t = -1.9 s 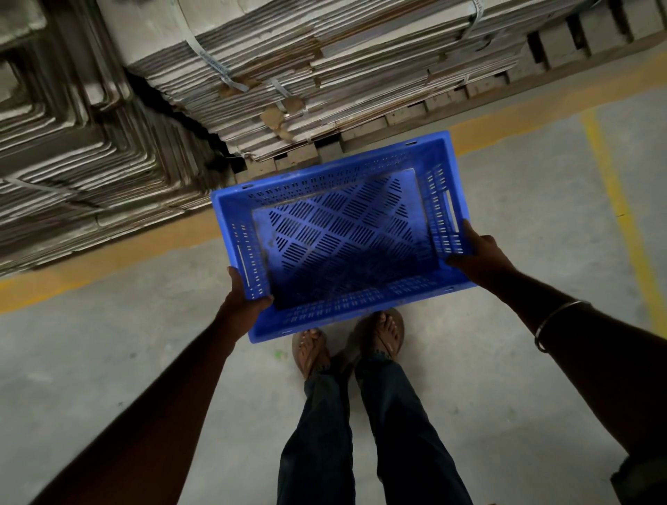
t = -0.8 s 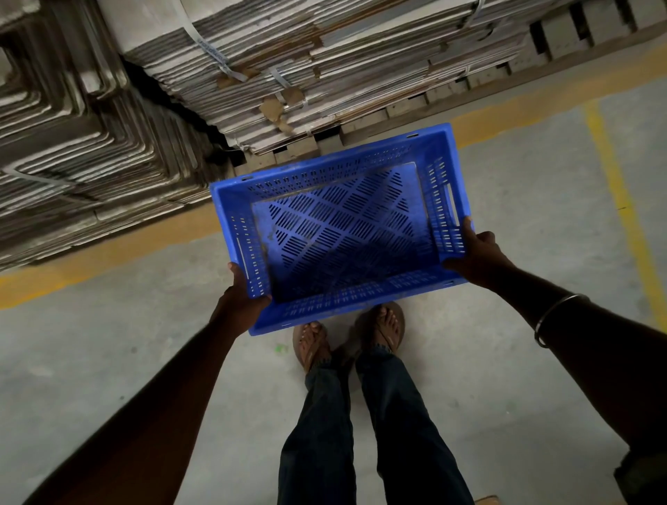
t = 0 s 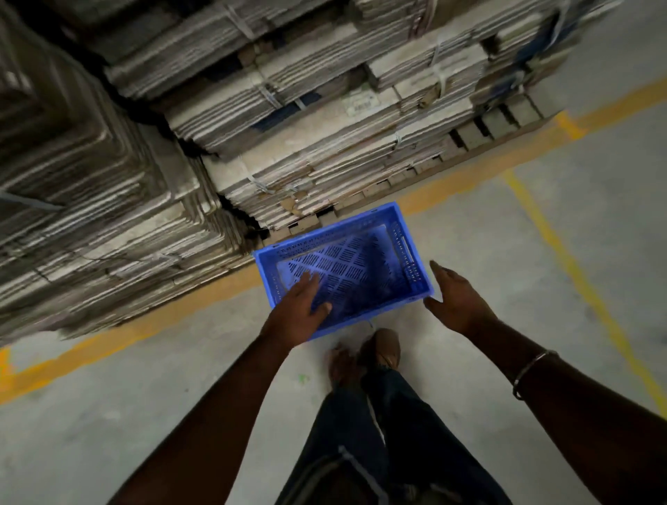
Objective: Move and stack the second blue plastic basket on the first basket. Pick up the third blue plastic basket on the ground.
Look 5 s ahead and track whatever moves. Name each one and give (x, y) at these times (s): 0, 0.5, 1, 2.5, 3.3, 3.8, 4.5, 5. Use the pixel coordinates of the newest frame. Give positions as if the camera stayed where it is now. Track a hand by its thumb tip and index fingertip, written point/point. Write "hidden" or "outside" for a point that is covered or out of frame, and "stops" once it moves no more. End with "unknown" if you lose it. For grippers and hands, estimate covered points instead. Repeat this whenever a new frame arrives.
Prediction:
left hand: (330, 303)/(315, 272) (396, 276)/(379, 234) outside outside outside outside outside outside
right hand: (426, 300)/(435, 262) (545, 309)/(569, 273) outside outside outside outside outside outside

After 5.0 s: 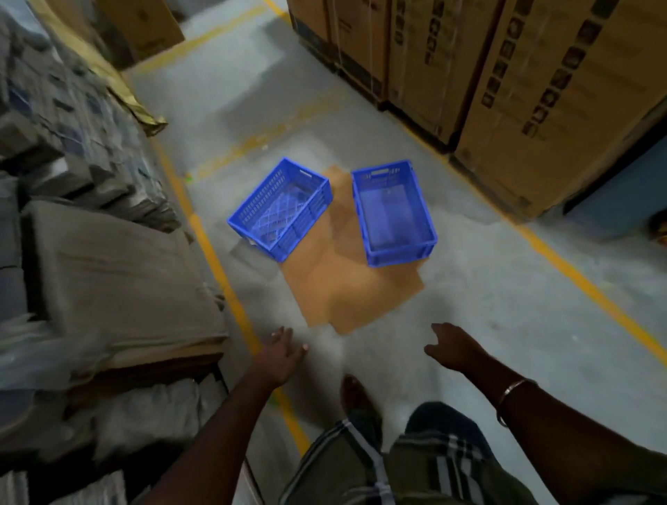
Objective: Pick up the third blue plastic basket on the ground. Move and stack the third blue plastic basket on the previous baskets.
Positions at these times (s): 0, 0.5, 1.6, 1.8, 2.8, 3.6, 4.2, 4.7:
blue plastic basket with solid bottom and chipped rim: (393, 213) (393, 213) (393, 213) (393, 213) (392, 253) (445, 333) outside outside
left hand: (308, 343)/(288, 327) (309, 248)/(298, 240) (329, 213)/(329, 211) (339, 220)/(341, 218) (354, 219)/(372, 207) (435, 232)/(468, 232) (630, 378)/outside outside
right hand: (427, 346)/(437, 323) (383, 261)/(396, 260) (373, 240)/(386, 238) (373, 247)/(377, 254) (414, 294)/(427, 289) (433, 436)/(453, 438) outside outside

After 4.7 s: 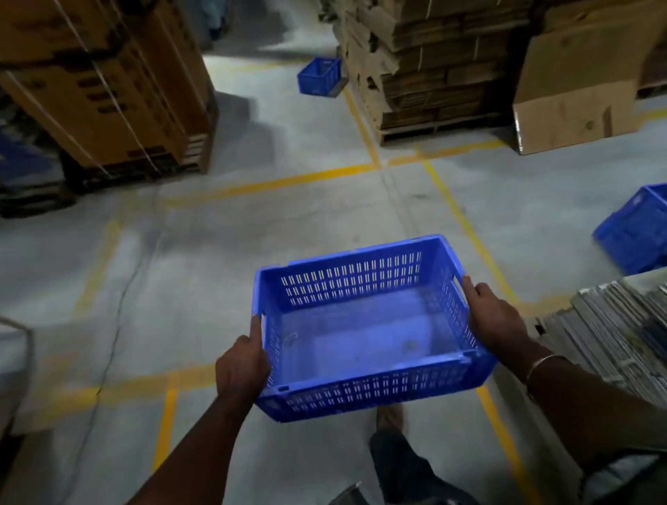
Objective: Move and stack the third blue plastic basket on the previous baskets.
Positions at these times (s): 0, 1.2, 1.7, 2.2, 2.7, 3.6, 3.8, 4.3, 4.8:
blue plastic basket with solid bottom and chipped rim: (367, 329) (476, 101) (547, 77) (600, 57) outside outside outside outside outside
left hand: (263, 352)/(253, 314) (417, 96)/(423, 83) (491, 70)/(502, 56) (551, 48)/(563, 36) (639, 34)/(642, 29) outside outside outside outside
right hand: (476, 313)/(470, 278) (541, 141)/(557, 124) (603, 116)/(623, 103) (651, 89)/outside outside outside outside outside outside

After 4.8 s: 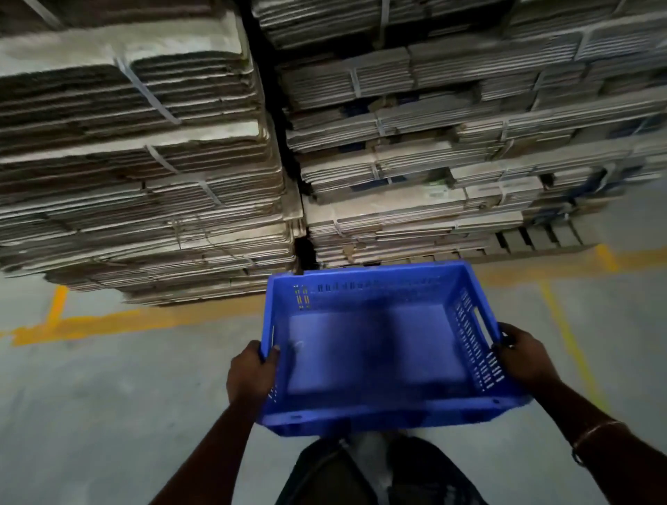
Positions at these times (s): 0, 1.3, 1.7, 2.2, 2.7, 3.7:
blue plastic basket with solid bottom and chipped rim: (380, 349) (391, 319) (389, 303) (388, 304) (387, 305) (381, 308)
left hand: (275, 347)/(265, 359) (308, 330)/(307, 332) (307, 317)/(307, 318) (310, 316)/(308, 318) (310, 349)/(311, 338) (305, 353)/(298, 347)
right hand: (495, 349)/(493, 330) (470, 339)/(470, 329) (466, 321)/(466, 311) (464, 322)/(466, 312) (468, 368)/(463, 348) (467, 356)/(464, 344)

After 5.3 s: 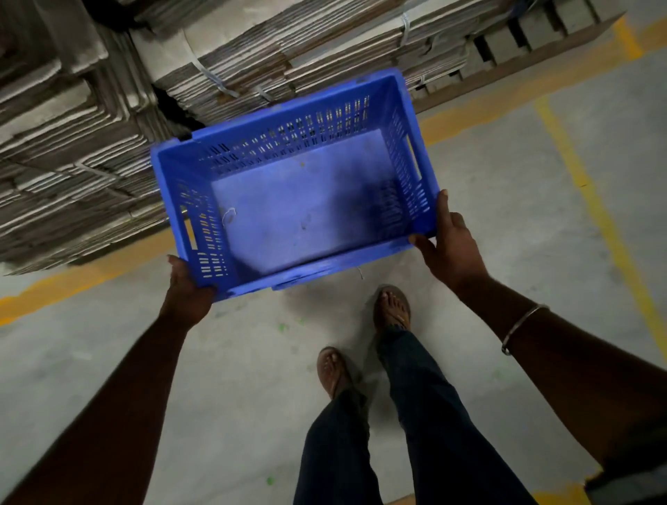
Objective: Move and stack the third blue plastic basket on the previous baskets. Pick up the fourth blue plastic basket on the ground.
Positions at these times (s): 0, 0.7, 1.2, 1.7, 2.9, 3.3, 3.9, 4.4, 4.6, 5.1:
blue plastic basket with solid bottom and chipped rim: (300, 190) (300, 199) (323, 194) (320, 194) (318, 200) (318, 200) (318, 200) (318, 200) (318, 200) hidden
left hand: (222, 276)/(187, 245) (233, 321)/(218, 294) (254, 315)/(241, 285) (250, 319)/(233, 289) (285, 356)/(253, 306) (299, 406)/(262, 313) outside/(101, 397) outside outside outside
right hand: (414, 238)/(446, 191) (422, 259)/(415, 236) (446, 251)/(440, 226) (433, 257)/(436, 226) (477, 290)/(483, 237) (660, 285)/(652, 200) outside unknown

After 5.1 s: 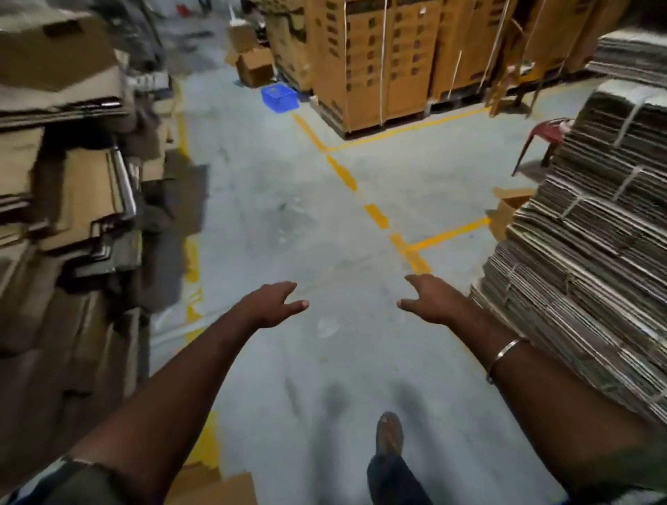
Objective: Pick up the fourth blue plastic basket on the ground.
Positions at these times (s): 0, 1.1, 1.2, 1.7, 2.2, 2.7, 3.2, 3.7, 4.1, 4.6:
left hand: (306, 303)/(293, 284) (258, 144)/(249, 142) (259, 136)/(251, 134) (263, 107)/(256, 108) (257, 95)/(250, 93) (256, 77)/(250, 78) (252, 67)/(246, 71) (241, 60)/(236, 64) (243, 55)/(240, 60) (241, 46)/(240, 52)
right hand: (396, 303)/(409, 276) (313, 135)/(317, 127) (310, 129)/(315, 121) (303, 106)/(306, 102) (291, 91)/(296, 89) (288, 76)/(291, 73) (282, 63)/(285, 63) (267, 56)/(270, 55) (267, 57)/(272, 58) (262, 51)/(267, 51)

